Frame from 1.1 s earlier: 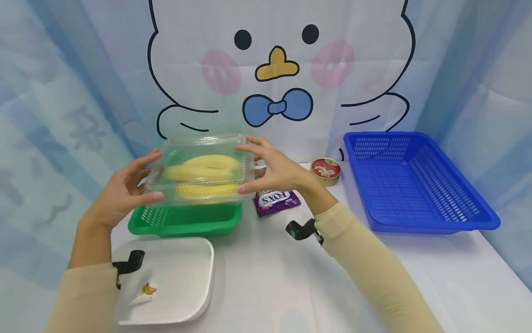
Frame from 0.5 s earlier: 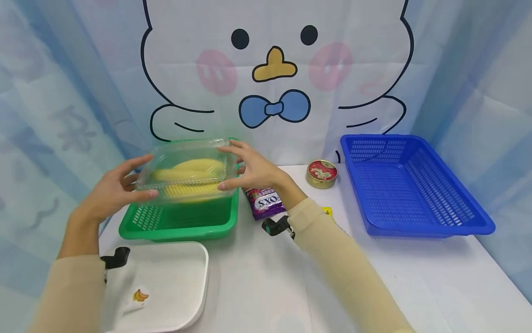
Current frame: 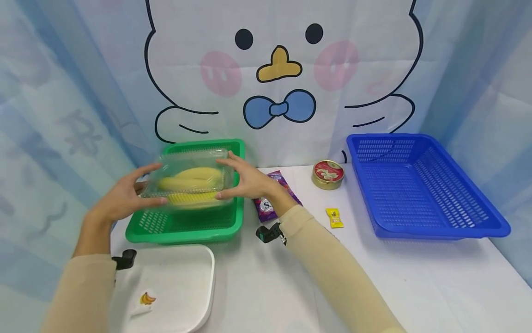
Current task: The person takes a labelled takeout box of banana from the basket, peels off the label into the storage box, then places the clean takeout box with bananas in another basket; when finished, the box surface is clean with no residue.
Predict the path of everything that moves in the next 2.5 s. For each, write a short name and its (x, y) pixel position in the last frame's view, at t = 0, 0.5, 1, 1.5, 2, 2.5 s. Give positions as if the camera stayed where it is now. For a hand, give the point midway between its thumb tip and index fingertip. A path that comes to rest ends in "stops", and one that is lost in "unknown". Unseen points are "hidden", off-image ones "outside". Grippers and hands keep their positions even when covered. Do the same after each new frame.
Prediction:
left hand: (168, 182) (175, 181) (178, 186) (178, 188) (179, 189) (183, 185)
right hand: (219, 178) (225, 182) (227, 184) (225, 181) (228, 184) (245, 187)

